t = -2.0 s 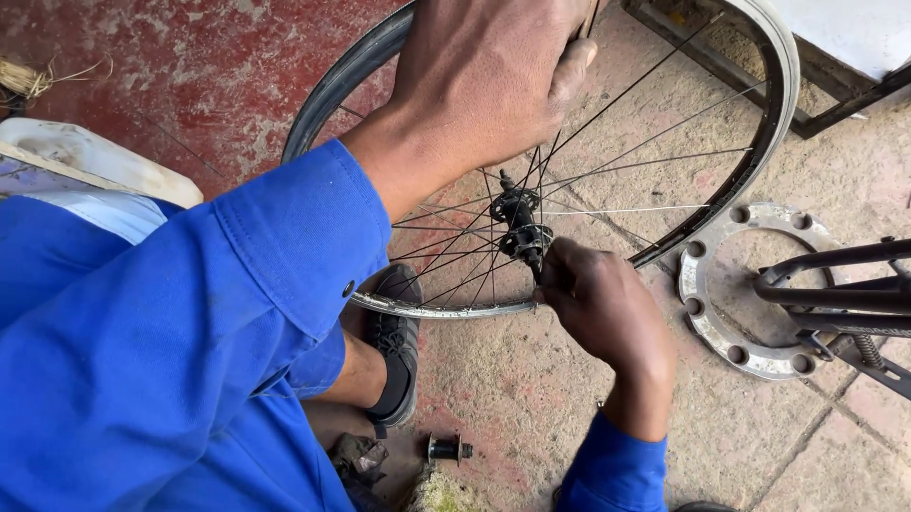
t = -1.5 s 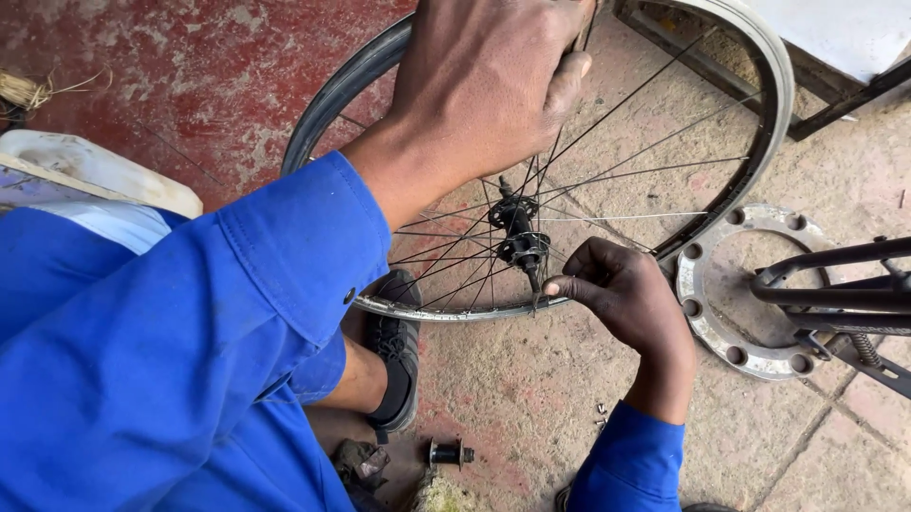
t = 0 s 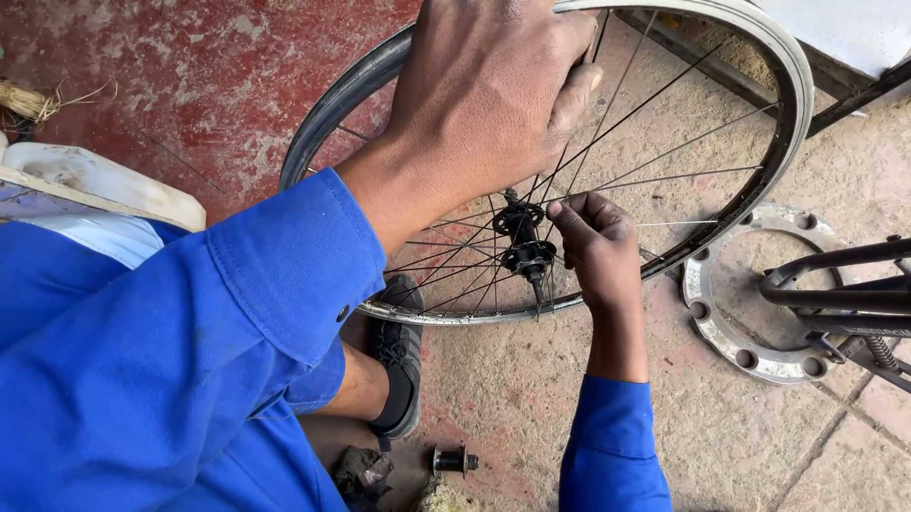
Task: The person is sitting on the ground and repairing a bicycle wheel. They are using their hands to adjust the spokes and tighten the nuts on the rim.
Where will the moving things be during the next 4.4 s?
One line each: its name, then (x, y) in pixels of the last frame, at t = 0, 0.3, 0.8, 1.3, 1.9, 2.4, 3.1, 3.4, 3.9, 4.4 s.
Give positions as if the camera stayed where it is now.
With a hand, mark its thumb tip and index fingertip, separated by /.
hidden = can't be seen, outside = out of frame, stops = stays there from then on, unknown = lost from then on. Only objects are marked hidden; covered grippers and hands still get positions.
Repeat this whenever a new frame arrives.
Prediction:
silver-rimmed bicycle wheel: (541, 171) (540, 172) (531, 175) (531, 170) (540, 177) (539, 194) (557, 191) (556, 205) (574, 220) (562, 221)
thin black spoke: (605, 114) (645, 124) (631, 119) (646, 127) (549, 151) (548, 144) (576, 149) (604, 159) (641, 211) hidden
left hand: (587, 57)/(567, 43) (573, 56)/(575, 31) (552, 36)/(543, 33) (533, 42)/(508, 67) (586, 78)/(560, 79) outside/(597, 16) (561, 60)/(562, 96) (539, 55)/(562, 120) (616, 118)/(607, 165) (629, 157)/(641, 189)
right hand: (557, 208)/(562, 224) (557, 218)/(566, 232) (582, 198)/(592, 148) (591, 217)/(592, 197) (546, 204)/(541, 194) (553, 208)/(549, 201) (595, 200)/(599, 167) (619, 209)/(624, 172) (647, 245)/(652, 204) (654, 242)/(666, 194)

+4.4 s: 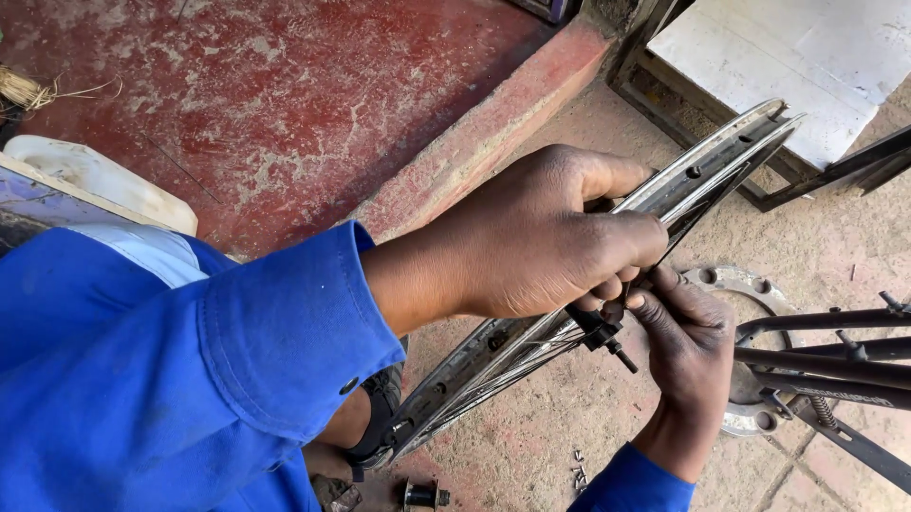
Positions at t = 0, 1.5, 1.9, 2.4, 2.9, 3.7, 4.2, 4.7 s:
silver-rimmed bicycle wheel: (584, 284) (593, 307) (608, 322) (635, 329) (637, 326) (638, 324) (613, 315) (552, 326)
thin black spoke: hidden (719, 281) (715, 279) (760, 267) hidden hidden hidden hidden
left hand: (648, 243)/(651, 267) (621, 314)/(615, 273) (633, 327)/(638, 292) (643, 363)/(645, 298) (642, 357)/(650, 291) (641, 358)/(651, 289) (648, 326)/(616, 265) (601, 253)/(578, 193)
right hand: (633, 301)/(645, 260) (656, 306)/(659, 306) (651, 306)/(653, 297) (724, 297)/(704, 297) (716, 286)/(723, 260) (718, 293)/(727, 264) (672, 291)/(693, 261) (571, 292)/(584, 260)

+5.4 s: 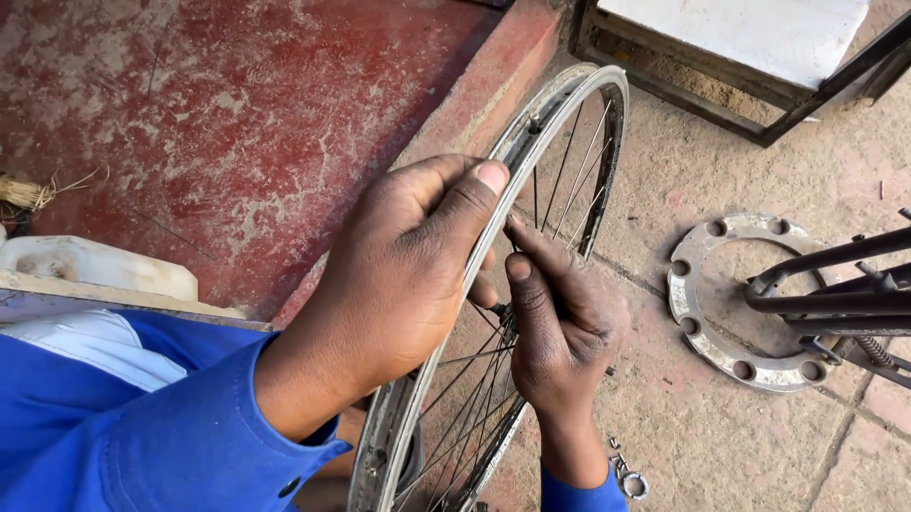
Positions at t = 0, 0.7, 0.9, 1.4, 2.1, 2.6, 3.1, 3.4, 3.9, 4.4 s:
silver-rimmed bicycle wheel: (491, 306) (492, 298) (494, 298) (504, 293) (525, 317) (470, 335) (457, 359) (463, 360) (456, 359) (445, 361)
thin black spoke: (510, 245) (510, 246) (508, 244) (503, 225) hidden hidden hidden hidden hidden hidden
left hand: (490, 179)/(510, 218) (491, 175)/(494, 232) (484, 176)/(493, 234) (481, 162)/(488, 218) (517, 202)/(566, 260) (500, 213)/(526, 253) (505, 251)/(521, 246) (504, 246)/(519, 225) (502, 210)/(482, 258) (498, 216)/(507, 261)
right hand: (515, 264)/(521, 228) (516, 264)/(516, 229) (513, 267)/(513, 233) (518, 260)/(514, 226) (536, 278)/(539, 257) (667, 236)/(665, 244) (631, 440)/(643, 449) (631, 416)/(640, 420) (620, 401)/(627, 413) (629, 404)/(629, 409)

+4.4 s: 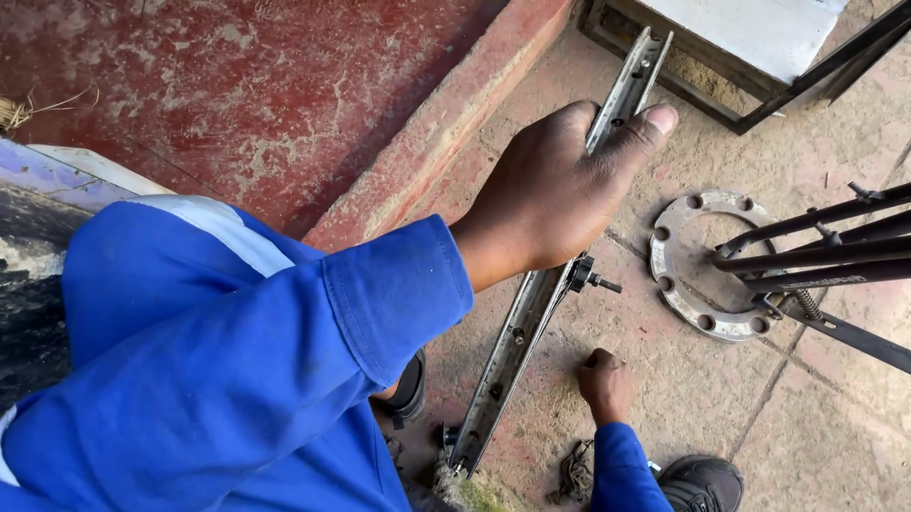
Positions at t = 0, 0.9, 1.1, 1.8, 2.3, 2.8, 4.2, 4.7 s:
silver-rimmed bicycle wheel: (555, 256) (579, 260) (572, 295) (585, 334) (604, 322) (599, 319) (587, 316) (617, 308)
small metal spoke nipple: hidden hidden hidden (734, 271) (738, 291) (715, 303) hidden hidden
left hand: (658, 124)/(609, 181) (683, 183)/(642, 178) (687, 222)/(664, 231) (645, 310)/(670, 327) (626, 285)/(670, 329) (622, 274)/(662, 316) (641, 238)/(668, 231) (623, 334)/(632, 325)
right hand: (589, 361)/(588, 366) (799, 237)/(764, 231) (793, 293)/(751, 295) (805, 291)/(758, 289) (782, 295)/(732, 287) (745, 320)/(734, 313) (581, 426)/(588, 456) (650, 377)/(632, 381)

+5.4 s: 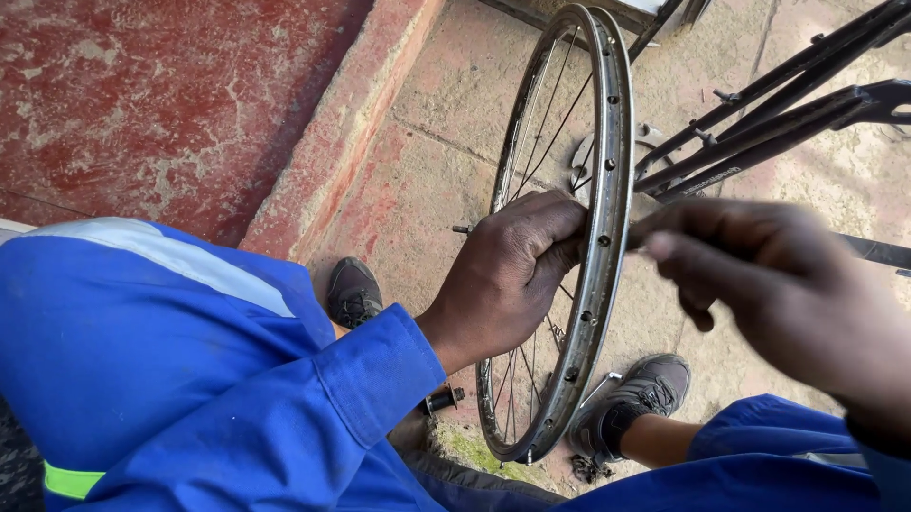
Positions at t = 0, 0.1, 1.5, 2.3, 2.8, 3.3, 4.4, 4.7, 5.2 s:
small metal spoke nipple: (636, 245) (680, 218) (609, 231) (611, 229) hidden hidden hidden hidden hidden
left hand: (579, 246)/(593, 247) (585, 246)/(596, 247) (576, 245)/(598, 231) (581, 243)/(597, 235) (581, 241)/(596, 238) (580, 247)/(604, 235) (581, 253)/(610, 237) (584, 255)/(609, 243) (589, 260)/(609, 256)
right hand: (663, 257)/(641, 267) (717, 225)/(663, 215) (630, 250)/(631, 242) (699, 181)/(680, 193) (633, 245)/(637, 227) (620, 239)/(648, 227) (628, 255)/(644, 247) (627, 256)/(653, 255) (616, 252)/(657, 254)

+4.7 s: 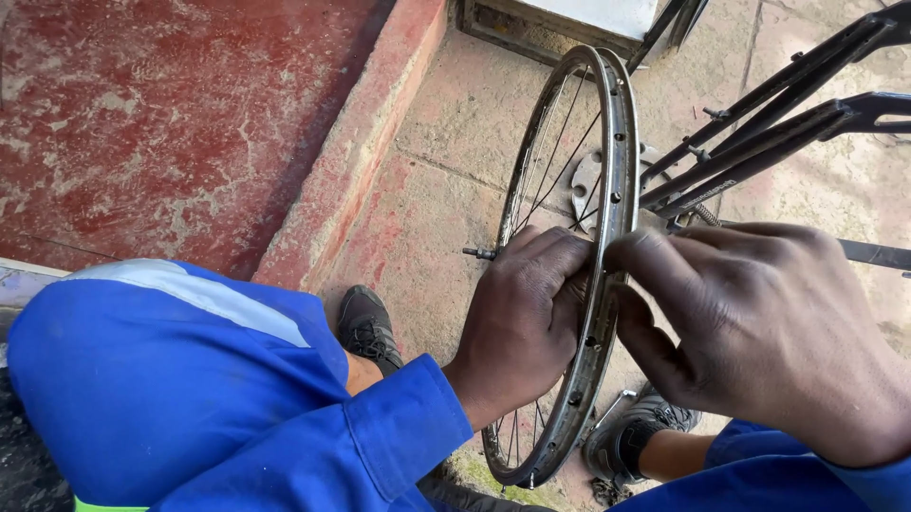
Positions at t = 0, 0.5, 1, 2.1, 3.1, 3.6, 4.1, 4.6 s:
left hand: (581, 284)/(604, 272) (586, 288)/(604, 284) (589, 287)/(604, 285) (594, 282)/(600, 280) (592, 291)/(602, 286) stops
right hand: (622, 282)/(645, 282) (611, 279)/(650, 280) (612, 286)/(640, 282) (613, 295)/(643, 285) stops

